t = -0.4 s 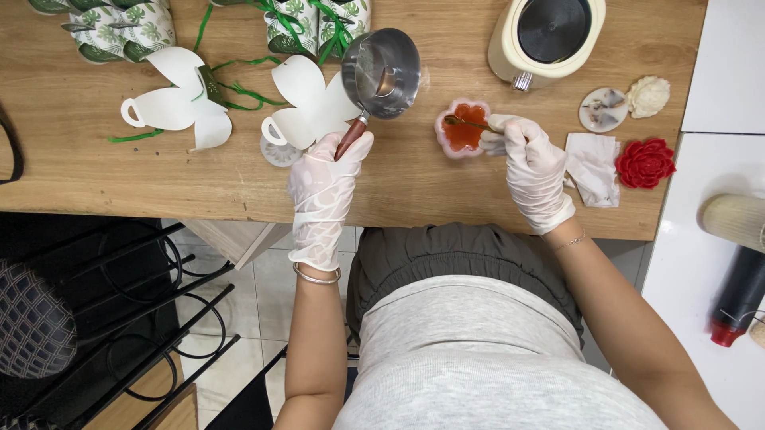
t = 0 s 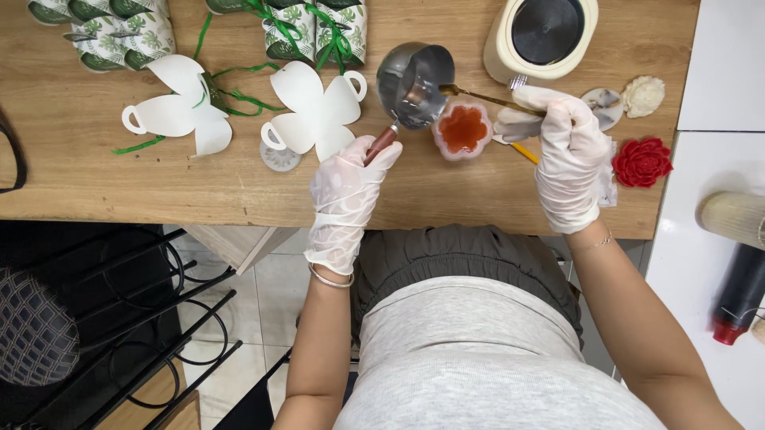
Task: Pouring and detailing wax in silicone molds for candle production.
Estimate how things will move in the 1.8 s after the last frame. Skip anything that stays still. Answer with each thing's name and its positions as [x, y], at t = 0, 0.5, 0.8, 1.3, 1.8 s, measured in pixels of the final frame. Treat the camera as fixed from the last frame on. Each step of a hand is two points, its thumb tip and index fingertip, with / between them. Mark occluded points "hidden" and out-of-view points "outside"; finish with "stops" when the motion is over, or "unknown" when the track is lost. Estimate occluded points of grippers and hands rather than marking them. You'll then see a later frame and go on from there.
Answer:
small steel pot with wooden handle: [415, 87] [441, 87] [427, 83] [378, 80] [378, 82]
long gold spoon: [485, 98] [482, 105] [484, 108] [491, 141] [489, 146]
left hand: [399, 145]/[381, 145] [423, 152]/[401, 158] [408, 143]/[389, 146] [367, 141]/[351, 144] [367, 143]/[351, 145]
right hand: [553, 106]/[527, 98] [545, 93]/[511, 98] [554, 94]/[520, 102] [553, 126]/[526, 135] [530, 137]/[510, 141]

